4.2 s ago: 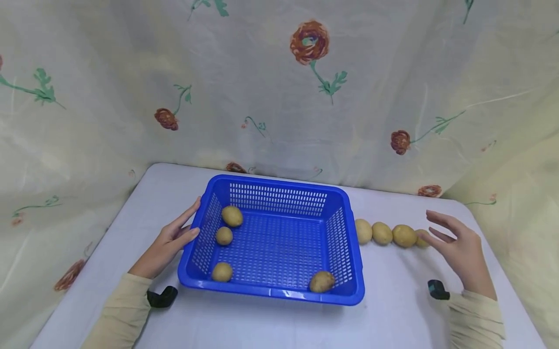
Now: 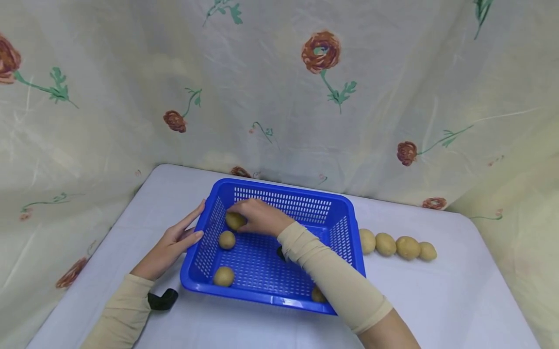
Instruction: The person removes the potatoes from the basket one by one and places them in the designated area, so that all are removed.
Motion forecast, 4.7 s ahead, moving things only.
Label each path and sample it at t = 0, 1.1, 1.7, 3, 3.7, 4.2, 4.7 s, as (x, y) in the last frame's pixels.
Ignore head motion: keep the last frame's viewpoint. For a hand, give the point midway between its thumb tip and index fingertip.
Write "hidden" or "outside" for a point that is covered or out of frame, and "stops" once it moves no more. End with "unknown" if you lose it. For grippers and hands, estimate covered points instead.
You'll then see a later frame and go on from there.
yellow oval potato: (235, 220) (236, 220) (235, 222) (246, 207) (257, 201) (271, 194) (285, 195)
right hand: (241, 219) (242, 220) (240, 221) (250, 208) (261, 202) (275, 195) (288, 197)

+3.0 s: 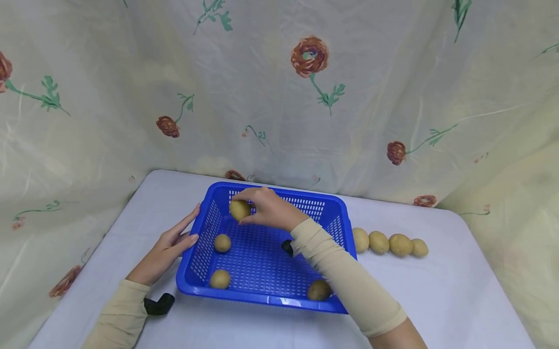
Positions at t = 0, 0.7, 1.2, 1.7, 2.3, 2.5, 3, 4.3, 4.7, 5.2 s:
yellow oval potato: (240, 209) (251, 203) (264, 195) (278, 196) (305, 194) (314, 195) (338, 205) (367, 235) (365, 249) (365, 259)
right hand: (245, 210) (255, 204) (269, 197) (281, 198) (309, 195) (319, 197) (342, 206) (367, 232) (364, 243) (364, 253)

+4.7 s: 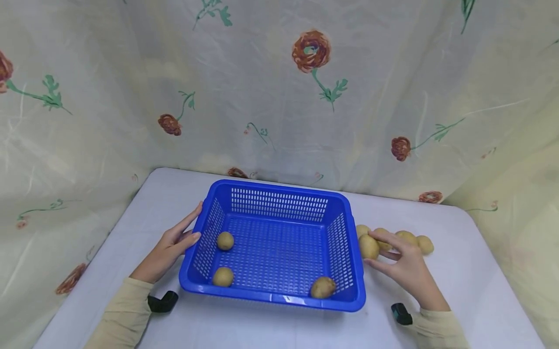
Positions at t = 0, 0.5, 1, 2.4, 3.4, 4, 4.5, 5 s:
yellow oval potato: (369, 247) (369, 257) (370, 260) stops
right hand: (368, 241) (368, 251) (368, 255) (366, 253) (375, 241) (348, 251) (325, 271) (318, 284)

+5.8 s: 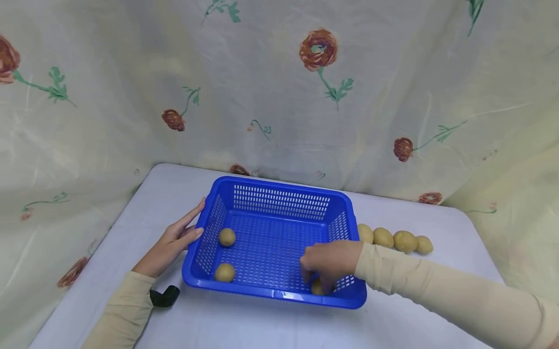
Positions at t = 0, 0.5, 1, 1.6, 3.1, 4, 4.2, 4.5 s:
brownish potato: (319, 286) (319, 286) (318, 286) (317, 285) (316, 242) (347, 235) (359, 236) (370, 236)
right hand: (317, 282) (321, 282) (320, 280) (319, 280) (318, 241) (353, 229) (362, 228) (372, 227)

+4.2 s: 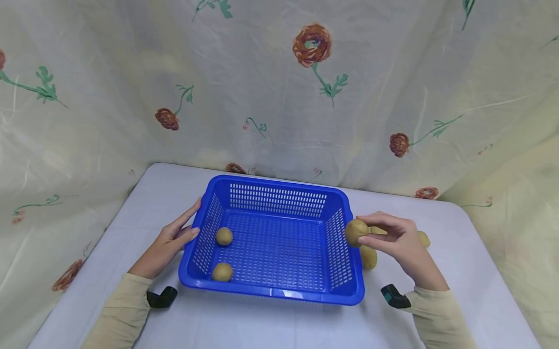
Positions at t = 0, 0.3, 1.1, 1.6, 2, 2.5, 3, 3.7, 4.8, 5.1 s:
brownish potato: (356, 233) (367, 233) (382, 242) (386, 250) (389, 253) (386, 253) stops
right hand: (359, 225) (369, 224) (384, 232) (384, 240) (384, 245) (383, 244) (382, 245) (381, 244) (379, 217) (371, 214)

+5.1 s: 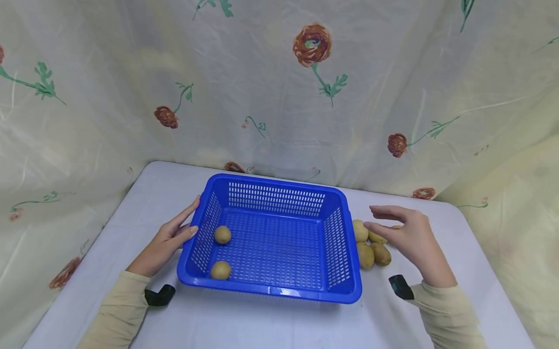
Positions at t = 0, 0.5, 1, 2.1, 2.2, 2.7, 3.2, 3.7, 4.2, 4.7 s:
right hand: (369, 213) (346, 209) (324, 209) (275, 223) (271, 223) (259, 221) (243, 223) (233, 227) (229, 230) (229, 230)

